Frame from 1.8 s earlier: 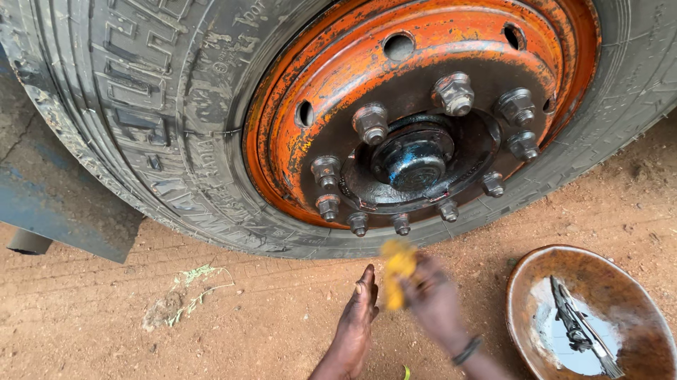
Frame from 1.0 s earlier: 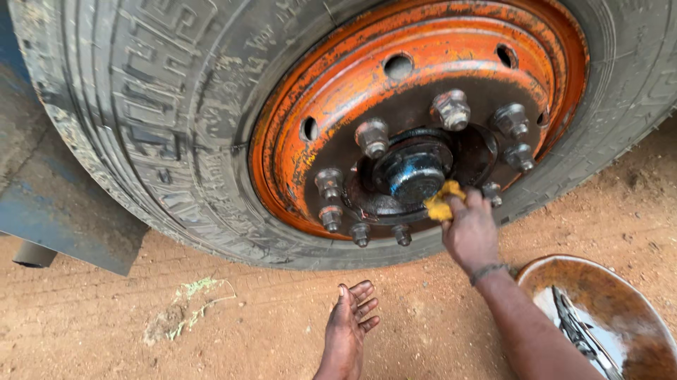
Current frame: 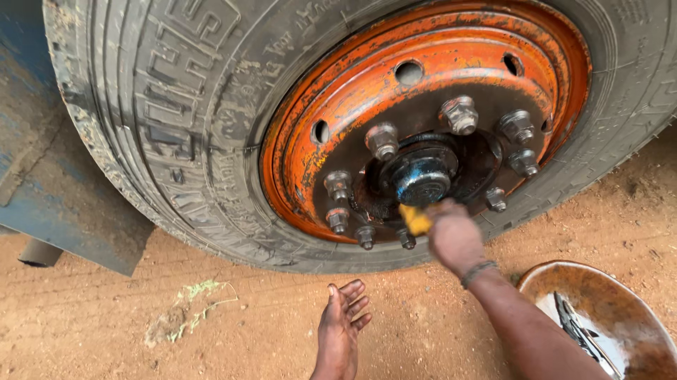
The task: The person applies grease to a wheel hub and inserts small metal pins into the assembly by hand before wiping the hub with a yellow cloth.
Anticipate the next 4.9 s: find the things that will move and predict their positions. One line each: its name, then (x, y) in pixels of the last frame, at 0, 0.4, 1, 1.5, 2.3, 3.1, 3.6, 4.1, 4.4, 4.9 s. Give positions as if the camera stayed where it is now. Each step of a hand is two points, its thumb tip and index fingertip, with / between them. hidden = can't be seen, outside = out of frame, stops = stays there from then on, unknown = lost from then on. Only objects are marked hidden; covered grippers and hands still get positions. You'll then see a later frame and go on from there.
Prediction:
yellow cloth: (416, 220) (385, 216) (451, 217) (420, 261) (391, 347) (384, 343) stops
left hand: (330, 286)/(357, 283) (326, 286)/(349, 280) (315, 290)/(338, 283) (341, 287)/(346, 280) (363, 296)/(370, 295) (363, 298)/(369, 297) (361, 297)/(369, 296) stops
right hand: (437, 219)/(430, 209) (392, 212)/(388, 204) (455, 205)/(464, 183) (418, 273)/(420, 263) (405, 172)/(417, 168) stops

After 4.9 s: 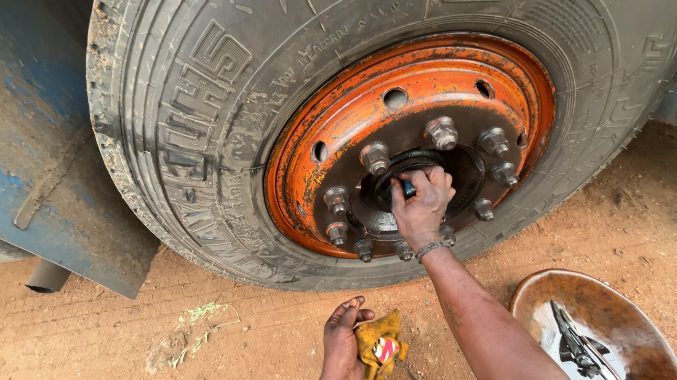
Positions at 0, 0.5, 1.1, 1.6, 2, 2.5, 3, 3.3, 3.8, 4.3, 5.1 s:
right hand: (395, 185)/(404, 181) (398, 182)/(407, 178) (399, 183)/(409, 181) (401, 182)/(409, 180) (401, 181)/(410, 177) (401, 181)/(410, 178) (438, 171)/(441, 177) (438, 169)/(442, 180) (438, 171)/(442, 176) (439, 170)/(445, 174) (439, 172)/(447, 175)

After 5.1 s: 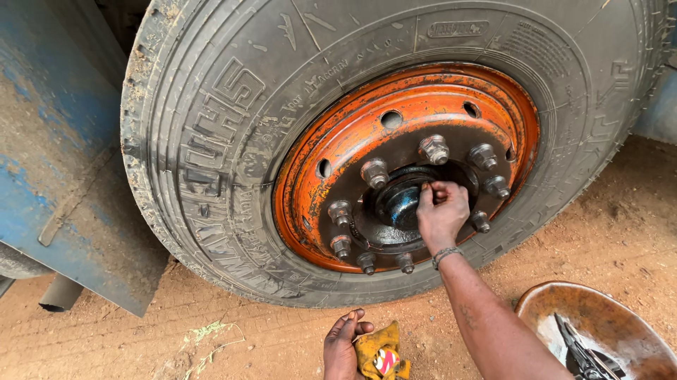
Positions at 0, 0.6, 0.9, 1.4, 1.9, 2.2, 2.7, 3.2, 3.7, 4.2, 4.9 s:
yellow cloth: (380, 353) (380, 353) (381, 351) (376, 348) (377, 310) (449, 220) (457, 215) (419, 201) (437, 244) (383, 271) (359, 323)
left hand: (355, 314)/(362, 314) (354, 314)/(361, 313) (354, 315)/(363, 314) (340, 313)/(354, 313) (335, 316)/(332, 303) (321, 316)/(328, 314) (334, 315)/(342, 313) (320, 323)/(328, 319) (321, 324)/(329, 320) (319, 317)/(330, 318) (346, 319)/(343, 303)
right hand: (428, 185)/(435, 188) (427, 184)/(432, 190) (427, 185)/(432, 190) (425, 216)/(427, 220) (409, 278)/(406, 273) (383, 215)/(384, 197) (403, 207)/(403, 196) (410, 189)/(412, 178) (458, 197)/(458, 191) (403, 232)/(396, 230) (377, 275)/(377, 279)

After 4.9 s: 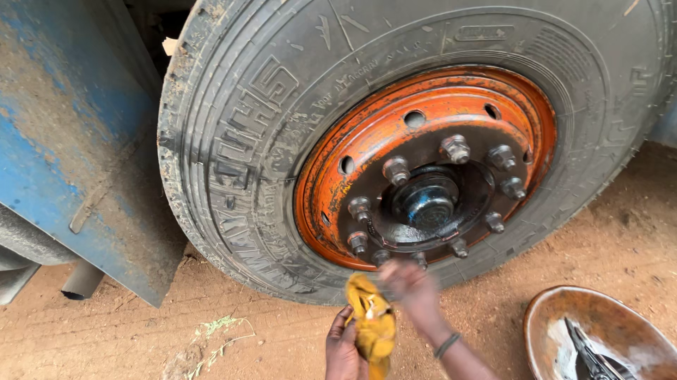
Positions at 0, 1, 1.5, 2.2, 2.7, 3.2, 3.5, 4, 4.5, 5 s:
yellow cloth: (371, 320) (358, 319) stops
left hand: (360, 315)/(356, 300) (334, 317)/(346, 308) stops
right hand: (391, 274)/(391, 277) (458, 197)/(460, 206) (459, 196)/(465, 207) (458, 196)/(460, 206) (457, 196)/(459, 205) (454, 197)/(461, 208) (457, 200)/(462, 209) (458, 196)/(459, 207) (458, 195)/(465, 206) (457, 194)/(465, 205)

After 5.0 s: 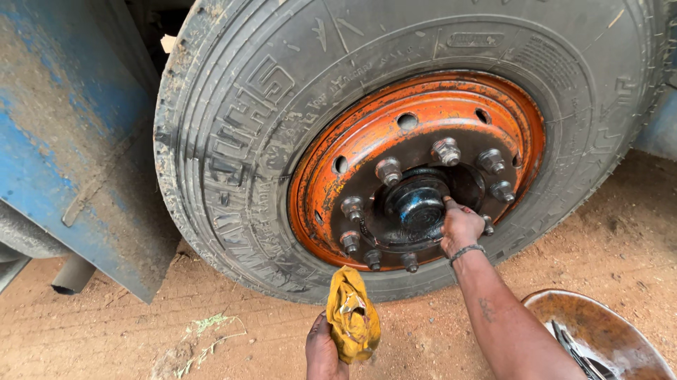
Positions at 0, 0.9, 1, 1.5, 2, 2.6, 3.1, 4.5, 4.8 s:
right hand: (447, 194)/(454, 206) (444, 195)/(450, 204) (444, 194)/(450, 203) (447, 200)/(447, 207) (444, 197)/(447, 204) (431, 227)/(429, 225) (432, 224)/(428, 228) (433, 227)/(431, 229) (432, 228)/(434, 225)

